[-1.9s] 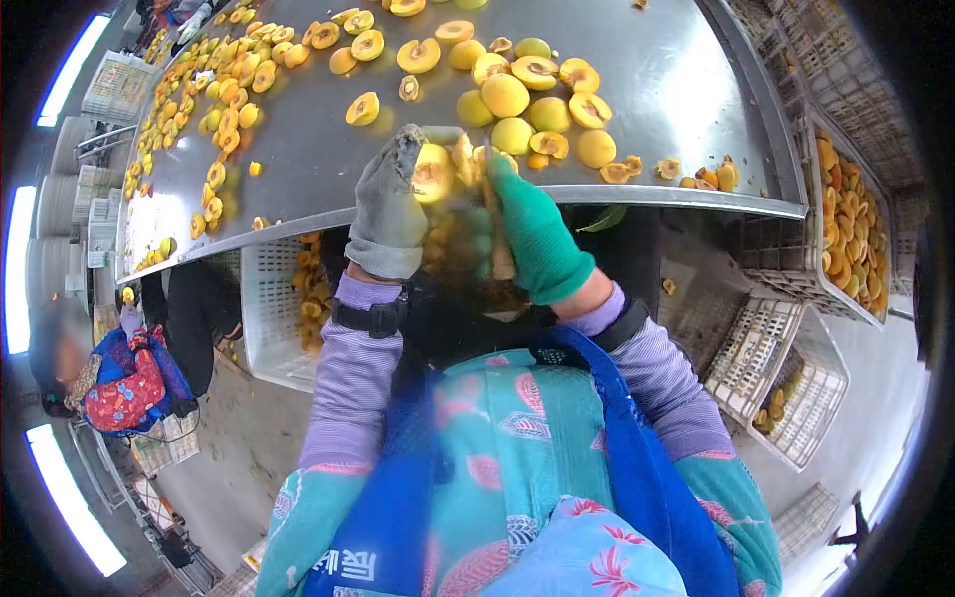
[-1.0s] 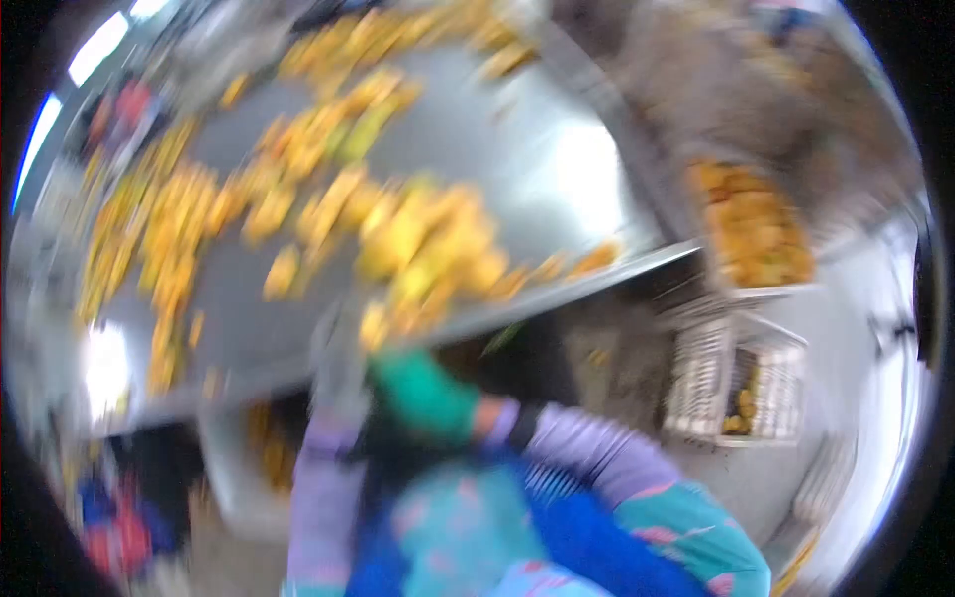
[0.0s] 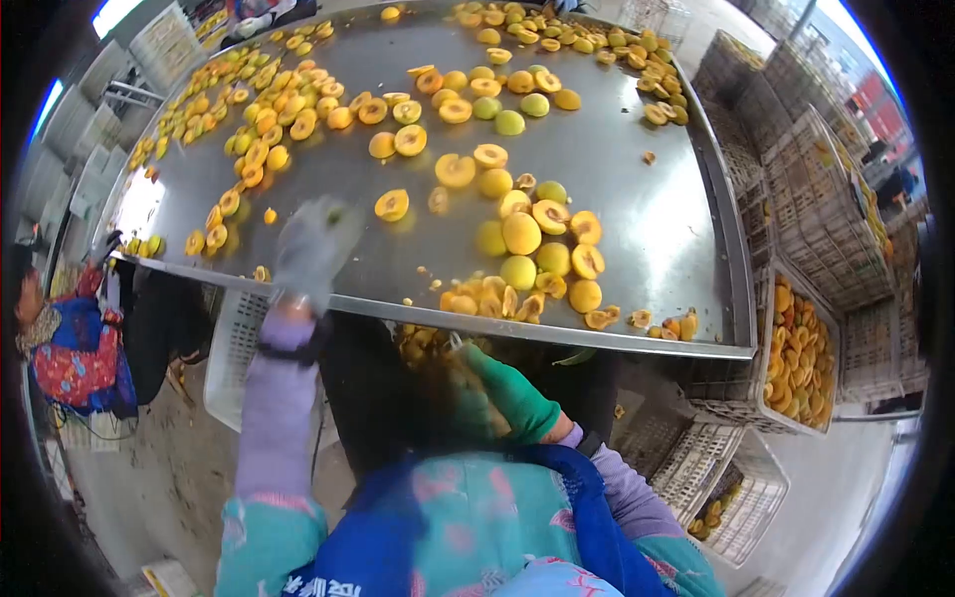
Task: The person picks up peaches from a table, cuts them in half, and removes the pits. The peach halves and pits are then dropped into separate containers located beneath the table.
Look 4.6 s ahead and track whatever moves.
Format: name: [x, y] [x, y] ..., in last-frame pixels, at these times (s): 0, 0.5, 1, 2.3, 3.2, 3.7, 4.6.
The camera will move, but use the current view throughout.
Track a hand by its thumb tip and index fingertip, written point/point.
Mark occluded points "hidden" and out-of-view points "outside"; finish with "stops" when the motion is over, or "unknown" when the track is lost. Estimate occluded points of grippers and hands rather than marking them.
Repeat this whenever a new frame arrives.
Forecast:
wooden-handled pitting knife: [461, 355] hidden hidden [480, 296] hidden hidden [487, 395]
yellow peach half: [391, 204] [444, 268] [449, 299] [457, 286] [486, 269] [494, 275] [307, 339]
left hand: [356, 217]/[346, 217] [437, 243]/[452, 241] [429, 264]/[455, 273] [472, 269]/[477, 267] [464, 227]/[487, 240] [478, 238]/[492, 249] [321, 275]/[306, 270]
right hand: [469, 350]/[465, 380] [456, 303]/[462, 295] [461, 327]/[458, 316] [463, 320]/[462, 296] [477, 317]/[480, 296] [475, 319]/[475, 296] [475, 355]/[474, 382]

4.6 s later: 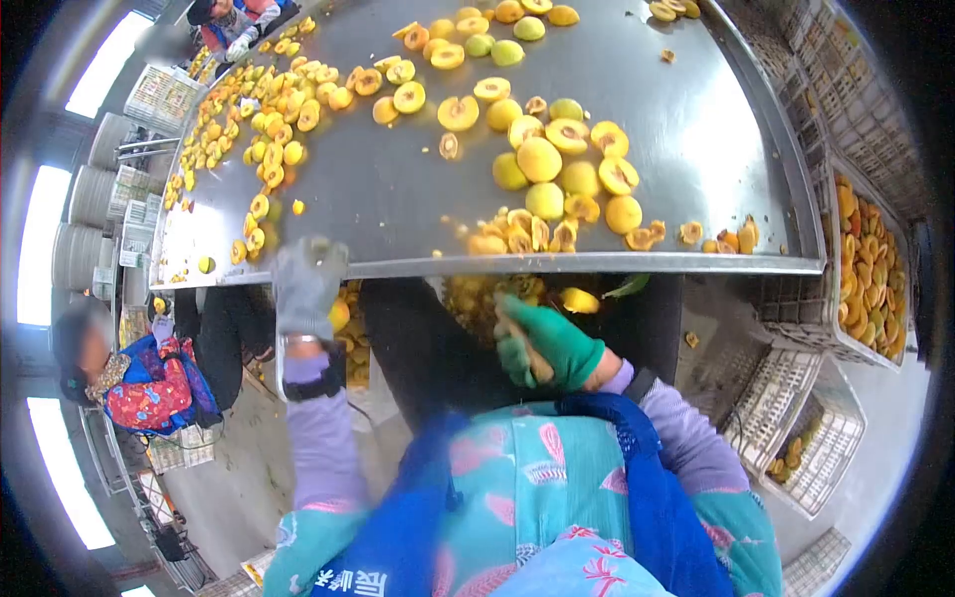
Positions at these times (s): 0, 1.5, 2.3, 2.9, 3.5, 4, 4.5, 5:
wooden-handled pitting knife: [522, 340] hidden [496, 311] [558, 321] hidden hidden [511, 323] [524, 312]
yellow peach half: [458, 113] [516, 212] [478, 212] hidden hidden hidden hidden hidden
greenish-yellow peach half: [509, 170] [509, 170] [509, 170] [512, 151] [488, 213] [498, 212] [509, 207] [506, 219]
left hand: [338, 249]/[324, 249] [498, 198]/[503, 183] [451, 202]/[480, 196] [522, 161]/[520, 145] [469, 185]/[503, 190] [469, 187]/[502, 194] [503, 179]/[512, 181] [512, 214]/[521, 203]
right hand: [504, 298]/[506, 328] [514, 263]/[505, 248] [491, 246]/[480, 297] [548, 267]/[534, 292] [506, 265]/[499, 241] [496, 277]/[489, 246] [516, 223]/[493, 272] [507, 245]/[493, 285]

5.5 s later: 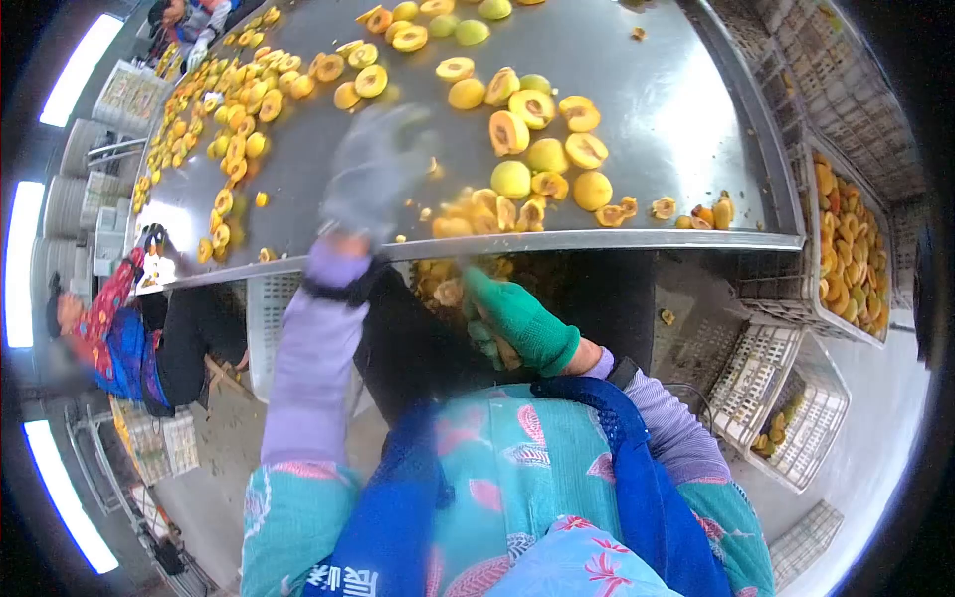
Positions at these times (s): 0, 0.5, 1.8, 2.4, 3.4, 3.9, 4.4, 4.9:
wooden-handled pitting knife: [494, 331] [494, 180] [478, 329] [443, 337] [500, 223] [483, 253] [465, 286] [445, 321]
yellow peach half: [507, 133] [446, 179] [476, 224] [416, 245] hidden hidden hidden hidden
pale yellow-green peach half: [510, 179] [510, 179] [510, 179] [510, 179] [463, 192] [464, 205] [470, 227] [305, 280]
left hand: [430, 142]/[418, 112] [449, 180]/[447, 157] [473, 193]/[486, 199] [399, 212]/[423, 217] [461, 171]/[480, 167] [444, 171]/[470, 183] [477, 201]/[482, 195] [297, 261]/[315, 257]
right hand: [470, 276]/[466, 315] [490, 187]/[483, 189] [474, 234]/[444, 274] [411, 262]/[405, 311] [498, 249]/[484, 220] [472, 260]/[467, 233] [464, 239]/[454, 286] [432, 269]/[434, 312]

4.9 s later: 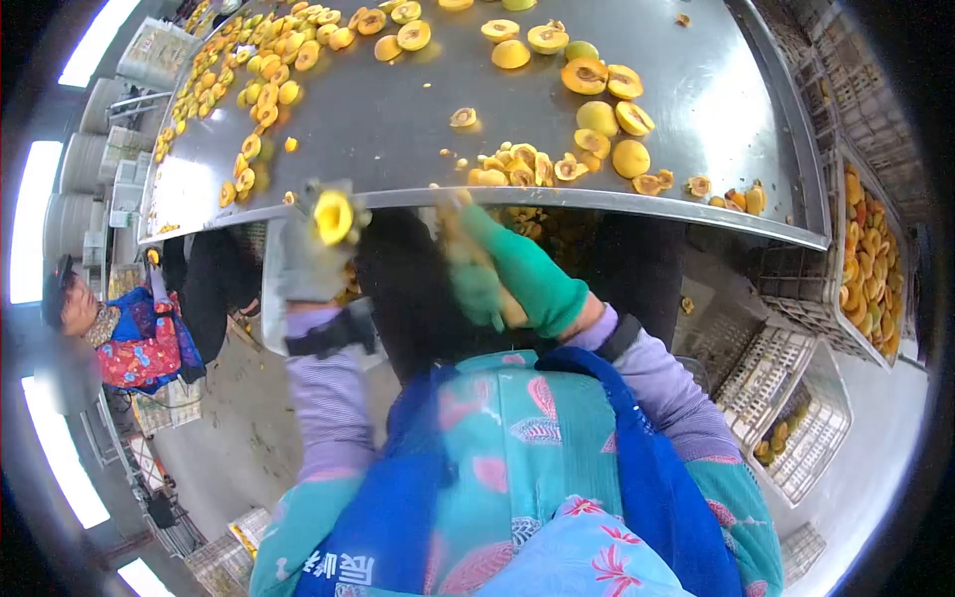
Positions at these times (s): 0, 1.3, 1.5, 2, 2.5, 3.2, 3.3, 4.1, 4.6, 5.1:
wooden-handled pitting knife: [480, 261] [479, 274] [479, 276] [488, 279] [497, 283] [417, 256] [462, 255] outside outside [532, 4]
yellow peach half: [597, 119] [455, 171] [471, 166] [488, 162] [503, 171] [364, 204] [319, 237] hidden hidden hidden
green peach half: hidden hidden hidden hidden hidden outside outside outside outside [454, 23]
bunch of peach halves: [413, 33] [413, 33] [413, 33] [413, 33] [413, 33] [413, 33] [413, 33] [413, 33] outside [478, 93]
left hand: [327, 195]/[346, 193] [454, 153]/[464, 149] [452, 134]/[472, 136] [462, 127]/[490, 134] [501, 157]/[512, 158] [336, 172]/[361, 167] [311, 203]/[319, 206] [366, 0]/outside outside [430, 31]/[425, 24]
right hand: [472, 206]/[470, 250] [457, 212]/[454, 210] [472, 182]/[446, 216] [466, 203]/[464, 198] [499, 190]/[475, 241] [419, 206]/[418, 265] [448, 212]/[449, 265] outside outside [522, 14]/[538, 11]

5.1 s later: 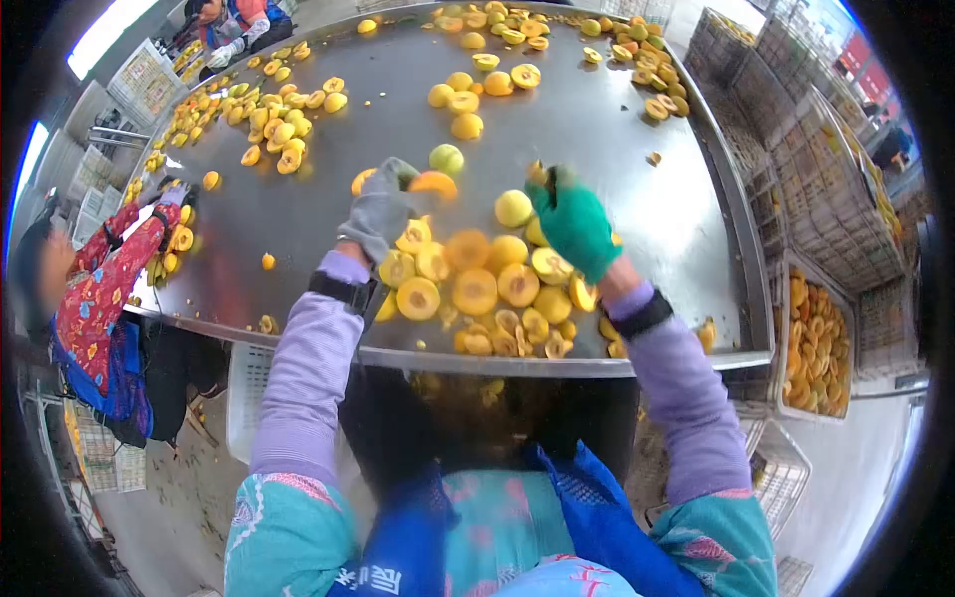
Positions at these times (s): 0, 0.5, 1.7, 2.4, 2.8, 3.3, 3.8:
wooden-handled pitting knife: [539, 178] [512, 366] [464, 444] [439, 380] [433, 386] [437, 417] [442, 455]
orange-yellow peach half: [431, 188] [478, 346] [428, 361] hidden hidden hidden hidden
yellow peach half: [382, 304] [382, 304] [382, 304] [373, 341] [417, 367] [439, 354] [382, 389]
bunch of peach halves: [477, 269] [493, 242] stops
left hand: [436, 191]/[430, 179] [468, 333]/[473, 313] [399, 332]/[429, 333] [377, 343]/[374, 312] [408, 355]/[418, 341] [420, 335]/[438, 330] [337, 353]/[370, 349]
right hand: [529, 190]/[542, 184] [504, 379]/[503, 368] [467, 396]/[462, 444] [426, 401]/[437, 388] [432, 405]/[430, 386] [436, 386]/[428, 382] [455, 418]/[456, 467]

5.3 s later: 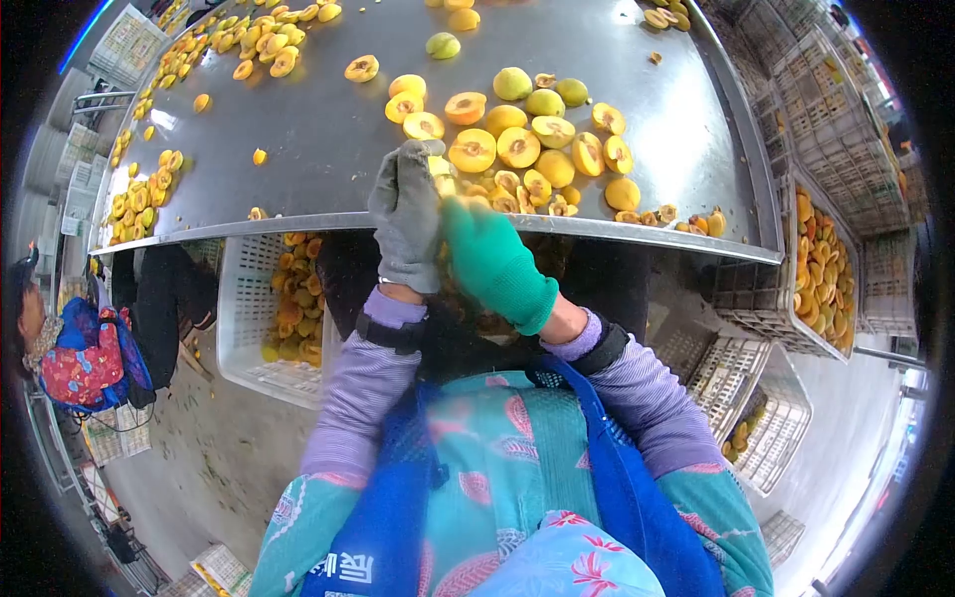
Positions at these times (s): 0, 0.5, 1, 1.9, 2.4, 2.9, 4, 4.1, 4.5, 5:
green peach half: [440, 176] [466, 174] [478, 186] hidden hidden hidden hidden hidden hidden hidden
yellow peach half: [415, 158] [415, 158] [415, 158] [415, 158] [415, 158] [415, 158] [429, 182] [417, 161] [441, 188] [466, 188]
left hand: [411, 151]/[434, 150] [439, 156]/[458, 159] [447, 148]/[475, 158] [475, 178]/[479, 168] [492, 161]/[501, 169] [474, 165]/[487, 175] [433, 197]/[415, 172] [428, 174]/[425, 158] [406, 159]/[449, 153] [444, 165]/[462, 174]
right hand: [457, 237]/[452, 202] [465, 243]/[457, 203] [473, 255]/[473, 200] [479, 230]/[477, 218] [481, 205]/[466, 210] [462, 197]/[472, 247] [549, 234]/[528, 263] [543, 229]/[536, 242] [461, 231]/[470, 218] [462, 248]/[452, 216]

